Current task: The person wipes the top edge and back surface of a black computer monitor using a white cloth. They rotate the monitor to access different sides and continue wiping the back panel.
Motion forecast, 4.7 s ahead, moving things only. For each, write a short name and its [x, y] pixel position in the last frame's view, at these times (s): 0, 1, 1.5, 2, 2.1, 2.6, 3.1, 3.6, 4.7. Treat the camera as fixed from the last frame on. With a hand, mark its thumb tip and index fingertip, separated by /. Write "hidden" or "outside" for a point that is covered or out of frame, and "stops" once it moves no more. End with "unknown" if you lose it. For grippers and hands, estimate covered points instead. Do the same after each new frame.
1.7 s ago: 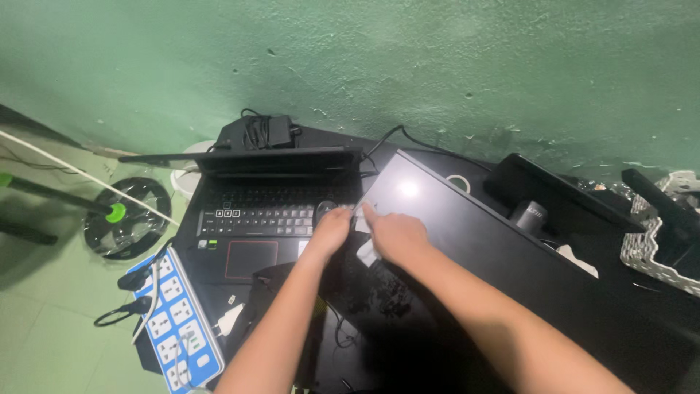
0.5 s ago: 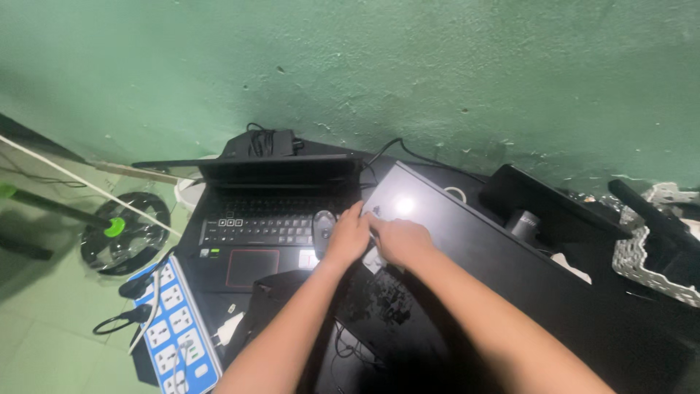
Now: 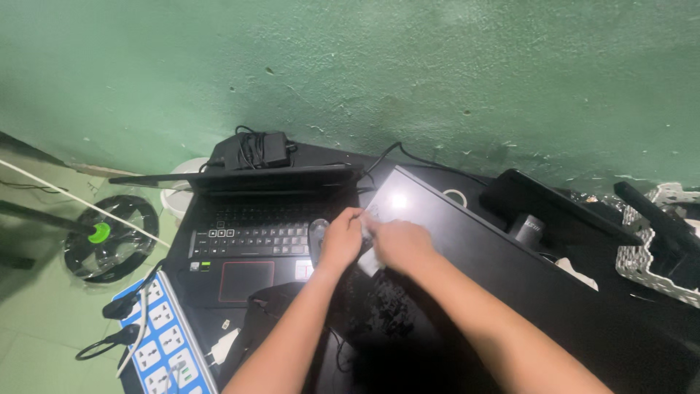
white cloth: [370, 252] [379, 228] [379, 235] [382, 223] [383, 214] [360, 265] [385, 212] [389, 212] [400, 206]
left hand: [357, 219]/[360, 211] [369, 216]/[362, 210] [371, 209]/[369, 201] [370, 213]/[367, 200] [368, 214]/[367, 201] [355, 219]/[364, 212] [354, 223]/[362, 212] stops
right hand: [381, 237]/[370, 214] [390, 224]/[381, 198] [393, 223]/[377, 199] [401, 214]/[389, 186] [400, 211]/[389, 182] [374, 264]/[360, 238] [396, 214]/[388, 184] [401, 214]/[387, 188] [402, 214]/[393, 185]

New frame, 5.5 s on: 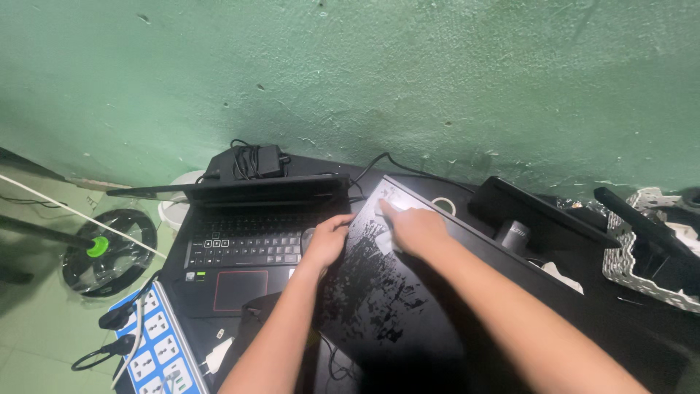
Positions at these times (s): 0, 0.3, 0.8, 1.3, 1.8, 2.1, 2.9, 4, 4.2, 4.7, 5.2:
white cloth: [392, 224] [398, 223] [377, 252] [354, 289] [341, 318] [330, 347] [335, 296] [340, 301] [381, 232] [331, 334] [394, 211]
left hand: [347, 229]/[356, 218] [348, 230]/[357, 218] [347, 231]/[356, 219] [347, 232]/[353, 221] [342, 254]/[344, 235] [335, 262]/[342, 242] [329, 262]/[340, 248] [347, 233]/[352, 227] stops
right hand: [402, 226]/[386, 198] [409, 228]/[396, 208] [391, 238]/[379, 215] [369, 293]/[353, 265] [353, 324]/[336, 297] [348, 346]/[327, 313] [340, 309]/[332, 274] [355, 300]/[342, 279] [391, 232]/[380, 209] [343, 337]/[334, 323] [406, 218]/[395, 192]

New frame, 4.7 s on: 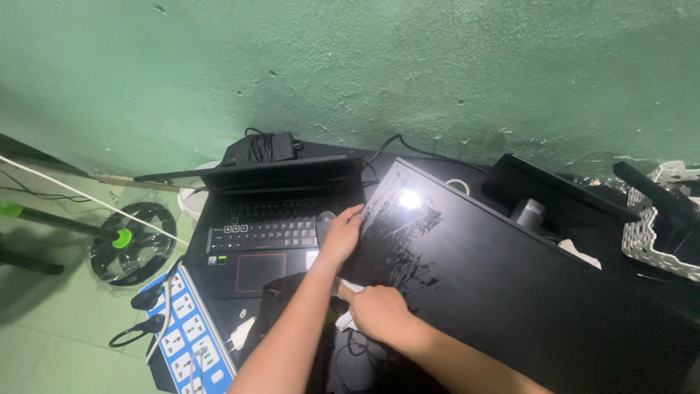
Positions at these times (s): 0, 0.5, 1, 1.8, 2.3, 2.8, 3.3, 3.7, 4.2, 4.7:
white cloth: [347, 304] [404, 185] [359, 275] [358, 279] [416, 199] [420, 204] [423, 203] [417, 203] [409, 229] [361, 279]
right hand: [358, 306]/[350, 294] [415, 192]/[404, 167] [369, 268]/[351, 248] [370, 277]/[354, 254] [432, 204]/[416, 177] [429, 202]/[409, 179] [433, 208]/[418, 187] [420, 211]/[410, 198] [419, 212]/[404, 187] [373, 272]/[358, 256]

